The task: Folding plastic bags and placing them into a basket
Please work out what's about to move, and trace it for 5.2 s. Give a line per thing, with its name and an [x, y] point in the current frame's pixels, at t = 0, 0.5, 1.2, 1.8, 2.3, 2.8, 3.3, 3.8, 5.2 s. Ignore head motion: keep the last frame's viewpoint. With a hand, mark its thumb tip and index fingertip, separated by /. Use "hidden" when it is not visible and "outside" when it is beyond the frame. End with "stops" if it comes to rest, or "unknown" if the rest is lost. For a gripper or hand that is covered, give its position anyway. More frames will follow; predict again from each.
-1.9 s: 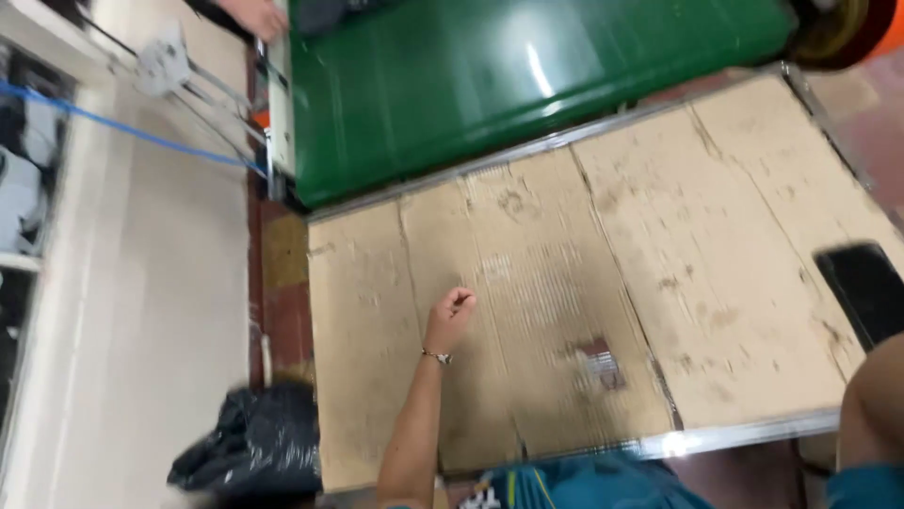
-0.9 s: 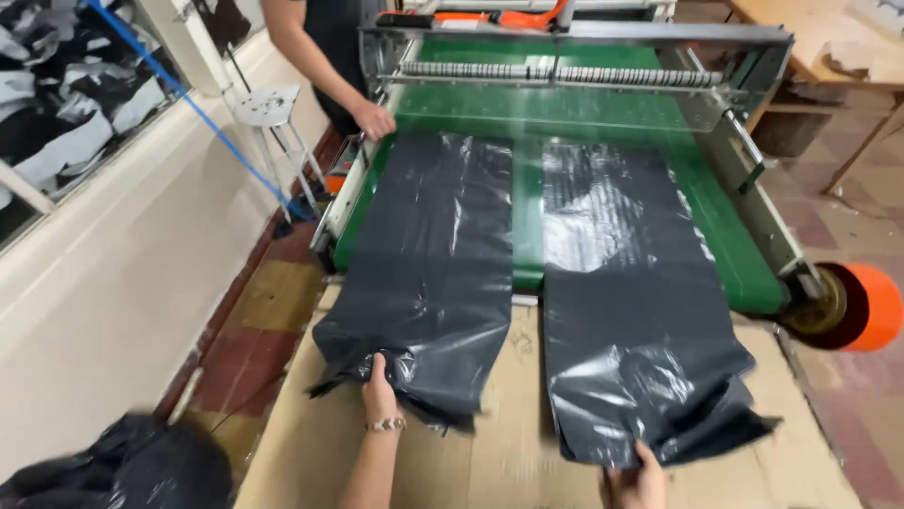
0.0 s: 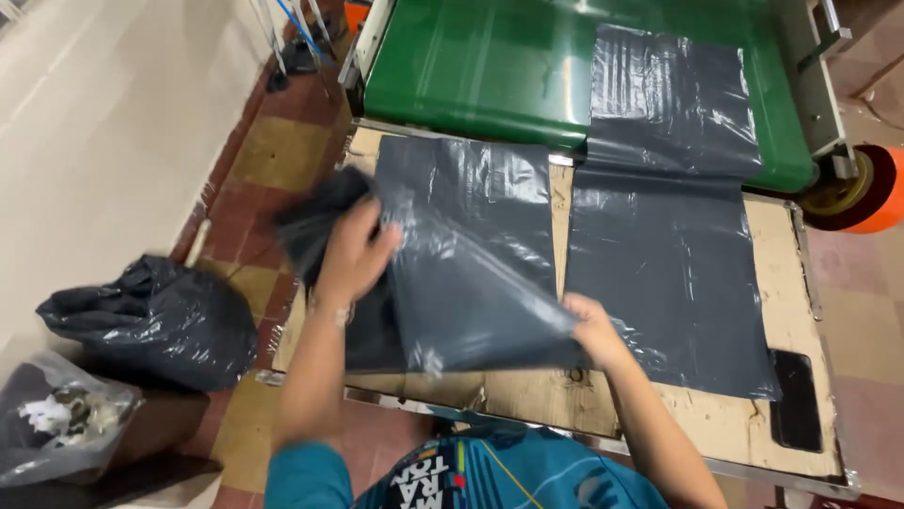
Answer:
dark gray plastic bag stack: [445, 262] [455, 224] [449, 215] [460, 265] [458, 282] [460, 300] [479, 327] [450, 314] [451, 300]
dark gray plastic bag stack: [671, 219] [671, 219] [671, 219] [671, 219] [671, 219] [671, 219] [671, 219] [671, 219] [690, 354]
left hand: [398, 232]/[387, 211] [367, 313]/[348, 318] [495, 296]/[482, 254] [351, 224]/[389, 231] [468, 275]/[459, 246] [411, 361]/[401, 322] [431, 323]/[438, 331] [418, 290]/[401, 266] [678, 486]/[665, 469]
right hand: [555, 321]/[562, 301] [525, 258]/[536, 254] [509, 172]/[534, 166] [546, 294]/[543, 288] [488, 285]/[477, 259] [475, 316]/[480, 281] [482, 375]/[481, 371] [669, 328]/[682, 324] [902, 507]/outside

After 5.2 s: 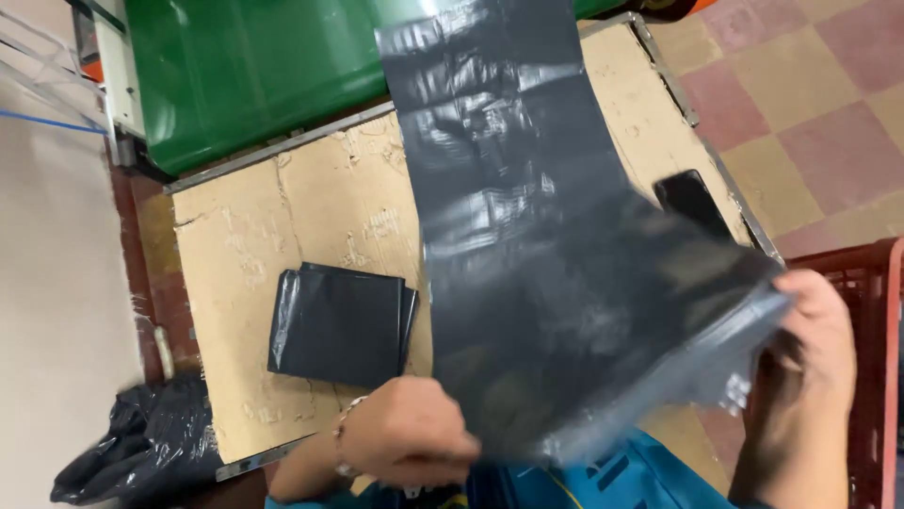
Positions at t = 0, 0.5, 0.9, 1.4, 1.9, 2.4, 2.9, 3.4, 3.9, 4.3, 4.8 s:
dark gray plastic bag stack: [551, 254] [506, 192] [513, 191] [514, 182] [525, 225] [524, 244] [527, 237] [583, 245] [597, 245] [612, 256] [469, 294]
left hand: [465, 466]/[459, 450] [365, 149]/[410, 153] [423, 190]/[413, 198] [537, 207]/[523, 176] [407, 181]/[451, 184] [437, 224]/[414, 212] [499, 327]/[490, 326] [533, 195]/[530, 223] [558, 210]/[542, 196] [576, 252]/[563, 238] [279, 318]/[262, 324]
right hand: [765, 306]/[772, 284] [619, 109]/[627, 107] [580, 110]/[597, 101] [566, 107]/[593, 90] [601, 151]/[604, 139] [646, 256]/[621, 243] [519, 318]/[507, 279] [604, 298]/[595, 297] [627, 282]/[604, 291] [600, 282]/[604, 268] [475, 282]/[473, 259]

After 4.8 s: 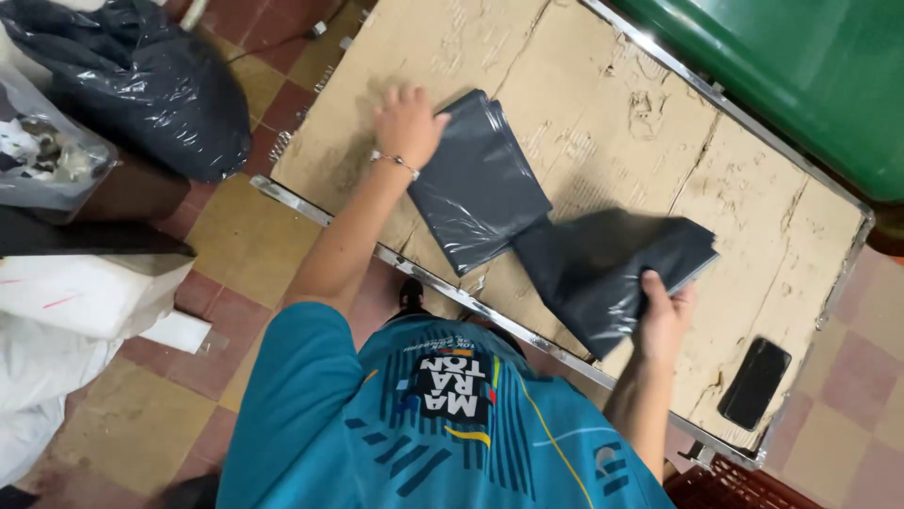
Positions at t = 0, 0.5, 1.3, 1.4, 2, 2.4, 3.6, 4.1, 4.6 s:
dark gray plastic bag stack: [477, 181] [477, 181] [482, 189] [491, 185] [493, 226] [662, 421] hidden hidden hidden
dark gray plastic bag stack: [610, 271] [570, 207] [483, 183] [496, 179] [510, 232] [717, 475] outside outside hidden
left hand: [452, 119]/[432, 105] [450, 104]/[457, 127] [454, 150]/[444, 108] [474, 158]/[459, 107] [513, 184]/[518, 166] [710, 438]/[741, 423] outside [632, 446]/[633, 438] [575, 361]/[578, 355]
right hand: [652, 274]/[666, 257] [623, 218]/[628, 205] [463, 247]/[482, 222] [428, 251]/[432, 217] [522, 247]/[578, 210] [642, 441]/[652, 446] outside outside unknown

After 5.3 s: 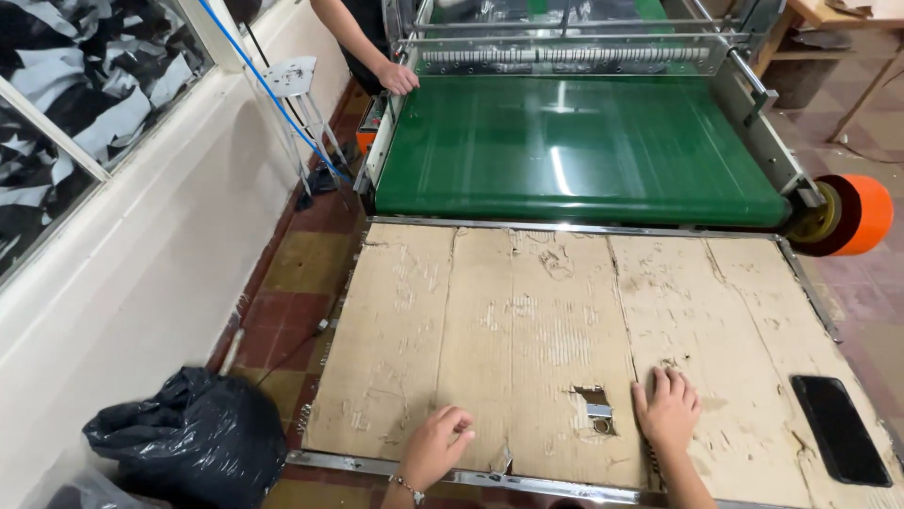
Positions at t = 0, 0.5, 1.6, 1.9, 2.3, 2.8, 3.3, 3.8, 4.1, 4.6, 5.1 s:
dark gray plastic bag stack: [477, 17] [477, 17] [510, 120] [515, 151] [500, 249] [479, 294] [482, 298] [485, 285] [488, 289] [484, 305] [480, 355]
dark gray plastic bag stack: [600, 14] [600, 14] [655, 140] [658, 184] [656, 270] stops
left hand: [470, 434]/[467, 432] [482, 392]/[482, 390] [444, 225]/[457, 234] [438, 280]/[440, 285] [379, 438]/[365, 468] [409, 274]/[402, 255] [401, 416]/[381, 428] [468, 355]/[450, 330] [501, 344]/[486, 315] [389, 302]/[425, 304] [397, 340]/[383, 328]
right hand: [633, 383]/[656, 367] [641, 367]/[658, 362] [644, 231]/[631, 240] [629, 344]/[634, 350] [544, 360]/[547, 332] [563, 365]/[560, 353] [546, 343]/[558, 336] [552, 323]/[566, 298] [522, 268]/[534, 233] [528, 287]/[530, 279] [556, 406]/[549, 380]

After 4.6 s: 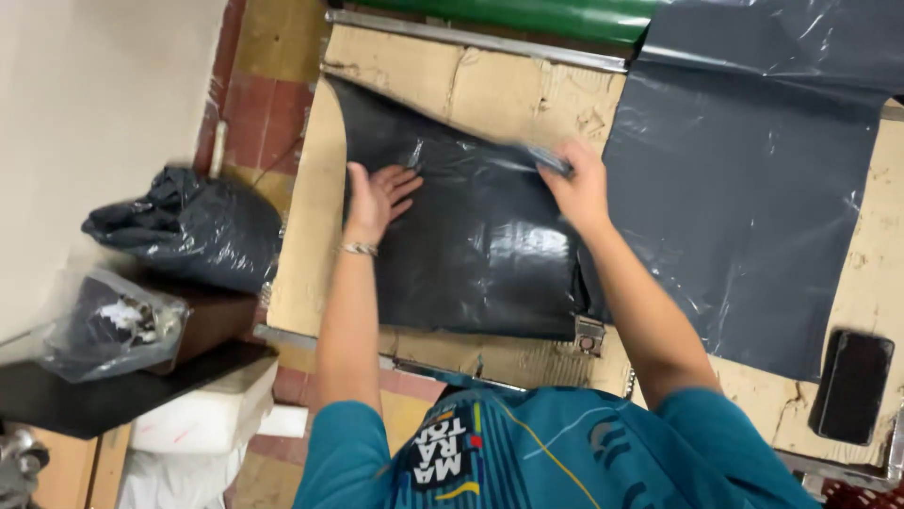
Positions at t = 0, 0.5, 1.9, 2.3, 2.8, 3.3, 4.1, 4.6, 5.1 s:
dark gray plastic bag stack: [466, 226] [462, 258] [494, 269] [446, 277] [432, 262] stops
dark gray plastic bag stack: [742, 177] [742, 177] [742, 177] [742, 177] [753, 217] [749, 227] [783, 258] outside [718, 223]
left hand: [351, 164]/[404, 164] [366, 208]/[349, 189] [428, 248]/[421, 240] [438, 255]/[430, 225] [623, 338]/[642, 292] [631, 338]/[645, 292] [613, 322]/[631, 299] outside [598, 91]/[623, 104]
right hand: [546, 167]/[550, 158] [541, 322]/[542, 294] [526, 328]/[517, 321] [714, 328]/[728, 329] [764, 291]/[832, 300] [757, 295]/[822, 303] [865, 316]/[900, 293] outside [886, 167]/[892, 186]

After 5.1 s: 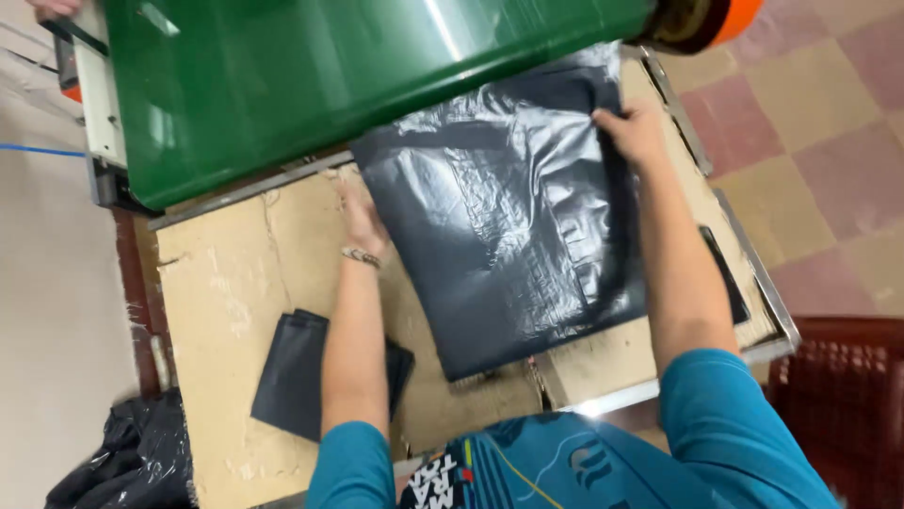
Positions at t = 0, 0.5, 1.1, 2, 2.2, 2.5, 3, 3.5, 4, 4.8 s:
dark gray plastic bag stack: [304, 375] [304, 375] [304, 375] [304, 375] [304, 375] [304, 375] [304, 375] [304, 375] [351, 367] [379, 421]
dark gray plastic bag stack: [501, 219] [496, 206] [517, 192] [554, 254] [559, 264] [594, 273] [610, 261] [489, 355] [334, 382] [369, 453]
left hand: [350, 180]/[387, 174] [412, 182]/[384, 174] [482, 224]/[485, 208] [497, 348]/[479, 333] [525, 360]/[509, 357] [550, 250]/[550, 280] [558, 243]/[533, 230] [423, 395]/[401, 385] [286, 363]/[268, 374] [357, 404]/[347, 386]
right hand: [595, 113]/[609, 122] [552, 110]/[581, 91] [587, 102]/[581, 91] [562, 314]/[549, 285] [536, 354]/[527, 319] [601, 349]/[590, 349] [640, 308]/[629, 305] [512, 318]/[515, 303] [386, 366]/[392, 353] [403, 436]/[422, 354]

